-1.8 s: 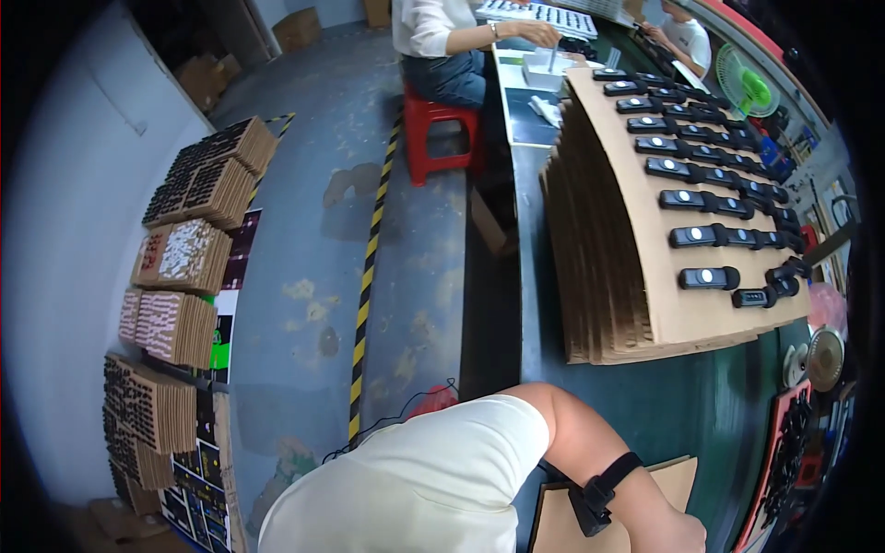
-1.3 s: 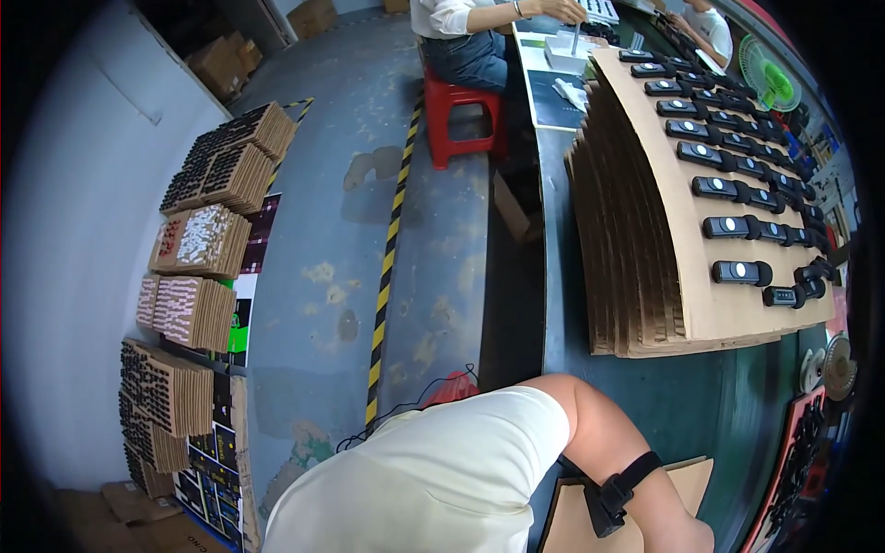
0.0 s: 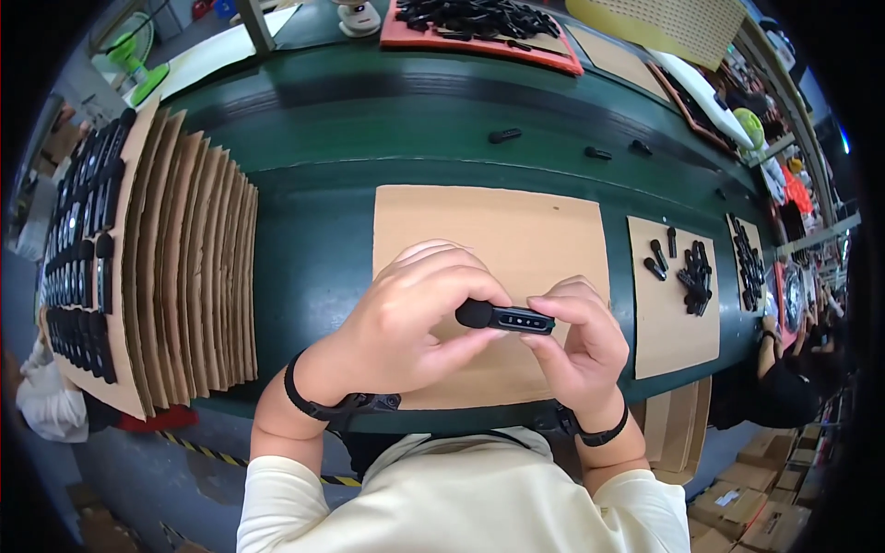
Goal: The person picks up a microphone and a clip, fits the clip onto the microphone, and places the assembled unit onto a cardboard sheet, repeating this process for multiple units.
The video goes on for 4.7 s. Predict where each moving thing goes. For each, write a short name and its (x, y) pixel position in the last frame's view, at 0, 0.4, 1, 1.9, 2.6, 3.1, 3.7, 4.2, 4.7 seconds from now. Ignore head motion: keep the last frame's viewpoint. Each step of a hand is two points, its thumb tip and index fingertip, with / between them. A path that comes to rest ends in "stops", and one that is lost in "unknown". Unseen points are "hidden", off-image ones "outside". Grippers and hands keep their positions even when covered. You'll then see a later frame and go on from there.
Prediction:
small black clip-on microphone: (505, 318) (498, 317) (501, 337) (404, 221) (388, 203) stops
small black clip-on microphone: (505, 135) (505, 135) (505, 135) (505, 135) (505, 135) (505, 135) (505, 135) (325, 115) (373, 265)
small black clip-on microphone: (597, 153) (597, 153) (597, 153) (597, 153) (597, 153) (597, 153) (461, 127) (454, 117) (529, 307)
left hand: (488, 333)/(499, 304) (489, 333)/(498, 304) (471, 337)/(498, 316) (387, 193)/(382, 182) (384, 193)/(382, 186) (385, 192)/(382, 187) (356, 160)/(351, 153) (346, 140)/(337, 127) (379, 277)/(372, 248)
right hand: (517, 336)/(534, 301) (511, 335)/(523, 307) (523, 328)/(521, 289) (422, 203)/(420, 193) (401, 186)/(406, 183) (400, 187)/(406, 182) (476, 140)/(476, 126) (478, 135)/(481, 125) (518, 329)/(522, 295)

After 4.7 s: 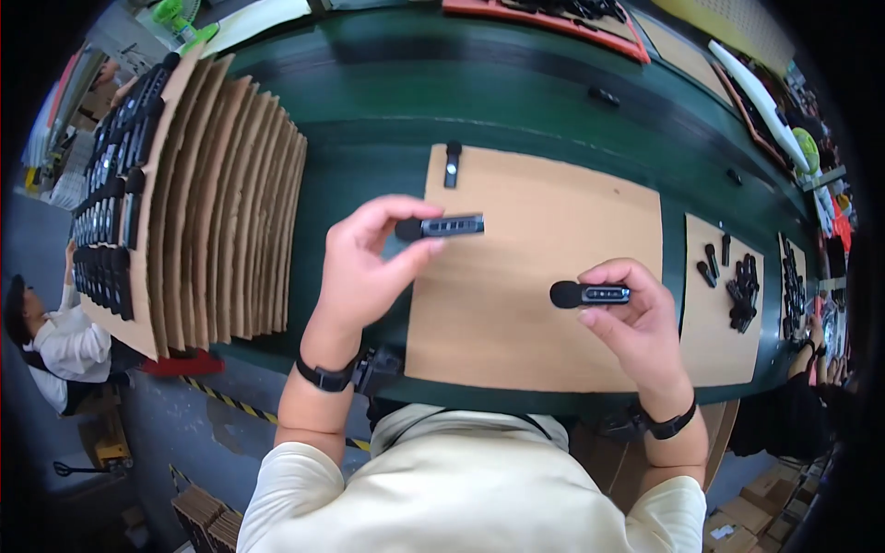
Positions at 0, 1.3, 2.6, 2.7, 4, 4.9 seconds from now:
small black clip-on microphone: (440, 227) (470, 377) (465, 395) (468, 395) (477, 381) (488, 172)
small black clip-on microphone: (590, 294) (559, 383) (530, 397) (530, 399) (524, 396) (516, 174)
left hand: (436, 242)/(433, 211) (473, 410)/(477, 384) (458, 412)/(467, 408) (464, 416)/(472, 409) (486, 403)/(488, 385) (479, 180)/(479, 168)
right hand: (577, 316)/(584, 281) (542, 405)/(554, 388) (531, 422)/(561, 419) (532, 424)/(561, 420) (530, 406)/(535, 396) (519, 188)/(524, 174)

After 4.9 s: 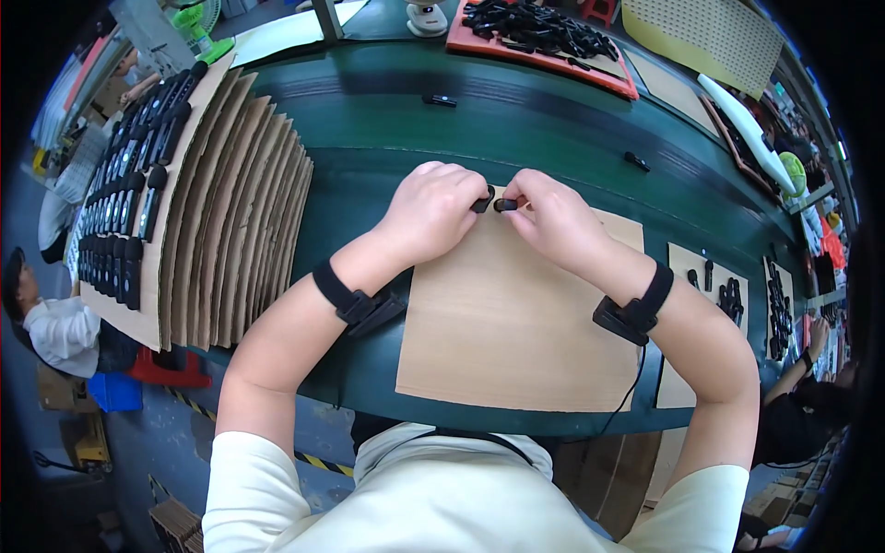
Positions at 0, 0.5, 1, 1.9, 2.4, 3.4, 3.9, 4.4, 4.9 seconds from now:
small black clip-on microphone: (481, 202) (475, 224) (474, 206) stops
small black clip-on microphone: (507, 205) (503, 225) (505, 224) (497, 203) stops
small black clip-on microphone: (440, 101) (440, 101) (440, 101) (440, 101) (375, 98) (555, 116) (633, 183) (674, 275) (676, 323)
small black clip-on microphone: (636, 162) (636, 162) (636, 162) (636, 162) (636, 162) (636, 162) (636, 162) (636, 162) (514, 114)
left hand: (473, 209)/(474, 197) (468, 242)/(470, 219) (467, 221)/(477, 190) (459, 200)/(468, 164) (382, 112)/(374, 95) (487, 111)/(490, 100) (529, 150)/(543, 135) (469, 109)/(466, 104) (468, 123)/(471, 111)
right hand: (510, 217)/(515, 204) (511, 251)/(507, 227) (511, 245)/(505, 205) (503, 227)/(494, 185) (533, 248)/(522, 197) (545, 146)/(560, 113) (566, 195)/(567, 179) (630, 329)/(633, 302) (638, 357)/(646, 339)

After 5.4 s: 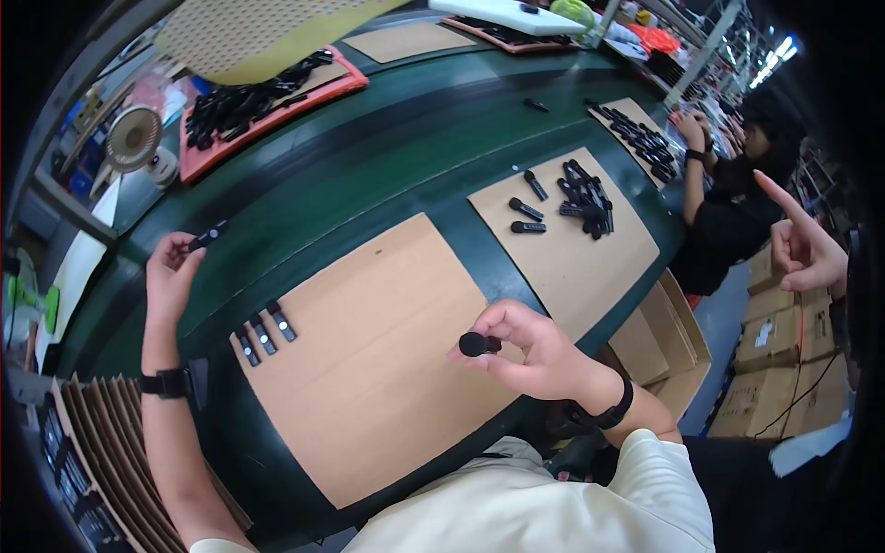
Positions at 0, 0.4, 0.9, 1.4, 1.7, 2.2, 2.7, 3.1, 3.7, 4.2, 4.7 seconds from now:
small black clip-on microphone: (480, 344) (435, 390) (343, 459) (340, 487) (357, 471) (360, 446) (372, 439) (402, 451) (637, 353) hidden hidden
small black clip-on microphone: (207, 236) (256, 383) (342, 415) (351, 425) (352, 423) (361, 407) (349, 420) (363, 446) (336, 468) (317, 435) (303, 445)
left hand: (199, 256)/(192, 244) (267, 376)/(247, 360) (313, 431)/(301, 421) (351, 444)/(332, 418) (364, 438)/(350, 415) (356, 426)/(343, 400) (363, 435)/(352, 411) (346, 439)/(333, 416) (303, 446)/(287, 429) (283, 419)/(274, 402) (279, 426)/(271, 410)
right hand: (480, 363)/(474, 339) (452, 376)/(450, 346) (374, 419)/(356, 384) (374, 428)/(359, 410) (376, 426)/(361, 407) (386, 412)/(374, 390) (377, 423)/(366, 400) (359, 444)/(351, 422) (611, 336)/(618, 317) (610, 394)/(626, 373) (601, 398)/(623, 375)

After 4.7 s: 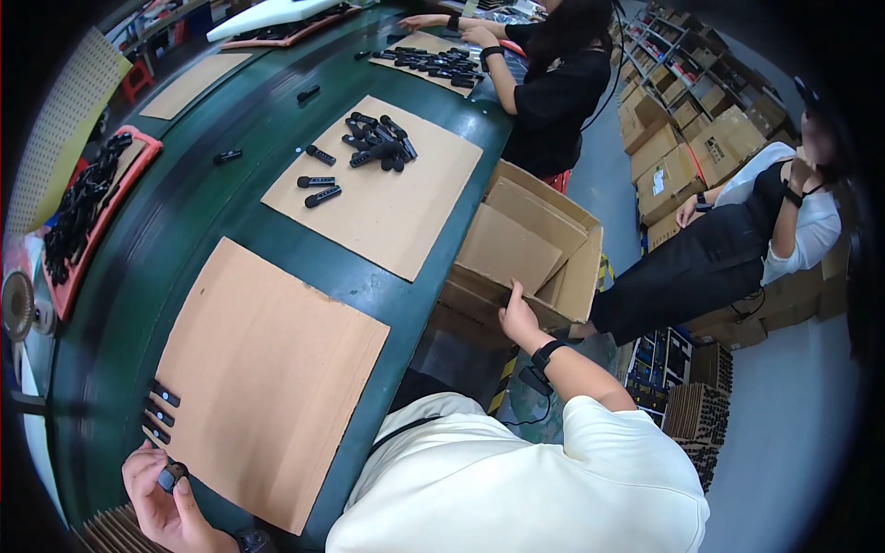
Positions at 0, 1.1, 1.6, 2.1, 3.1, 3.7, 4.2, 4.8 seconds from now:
small black clip-on microphone: hidden (219, 390) (212, 390) (197, 336) (146, 336) (728, 133) (594, 108) (189, 216)
small black clip-on microphone: (172, 477) (205, 478) (187, 464) (189, 405) (167, 374) stops
left hand: (175, 475)/(165, 464) (210, 492)/(186, 485) (205, 471)/(172, 462) (158, 434)/(143, 430) (129, 419)/(135, 397) (94, 458)/(91, 421) (112, 445)/(113, 418) (128, 416)/(134, 408)
right hand: (505, 312)/(516, 281) (213, 423)/(200, 430) (212, 442)/(192, 426) (203, 387)/(187, 374) (158, 350)/(151, 335) (712, 137)/(719, 134) (726, 119)/(730, 115) (197, 219)/(186, 226)

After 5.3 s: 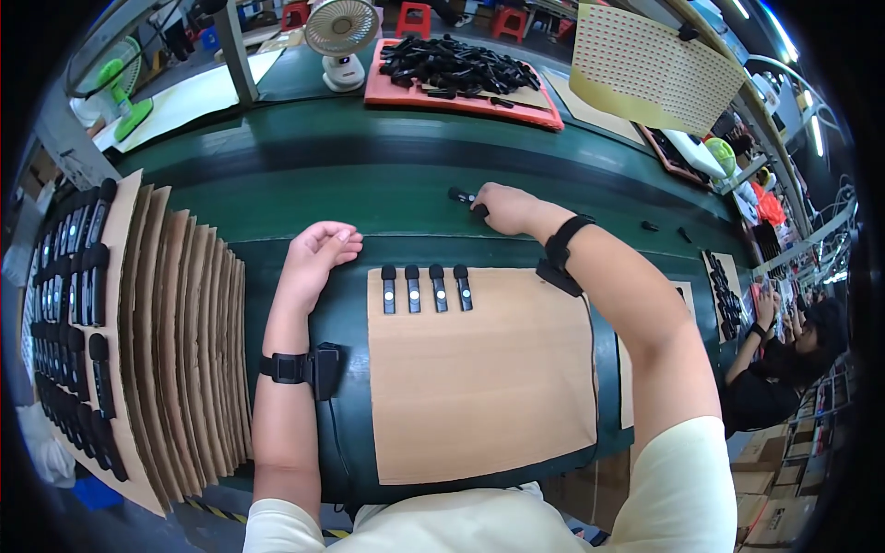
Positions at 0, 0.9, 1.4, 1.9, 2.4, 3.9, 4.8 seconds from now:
small black clip-on microphone: (478, 213) (569, 379) (575, 400) (575, 392) (552, 339) (509, 354) (512, 378)
small black clip-on microphone: (462, 196) (509, 370) (516, 384) (520, 380) (508, 325) (494, 290) (494, 290)
left hand: (347, 230)/(353, 229) (472, 379)/(476, 345) (484, 389)/(493, 357) (487, 388)/(498, 361) (470, 372)/(465, 343) (482, 372)/(492, 343) (496, 391)/(510, 366)
right hand: (492, 218)/(477, 210) (510, 371)/(513, 345) (512, 388)/(528, 356) (512, 389)/(527, 359) (525, 331)/(521, 307) (510, 376)/(508, 332) (523, 397)/(533, 364)

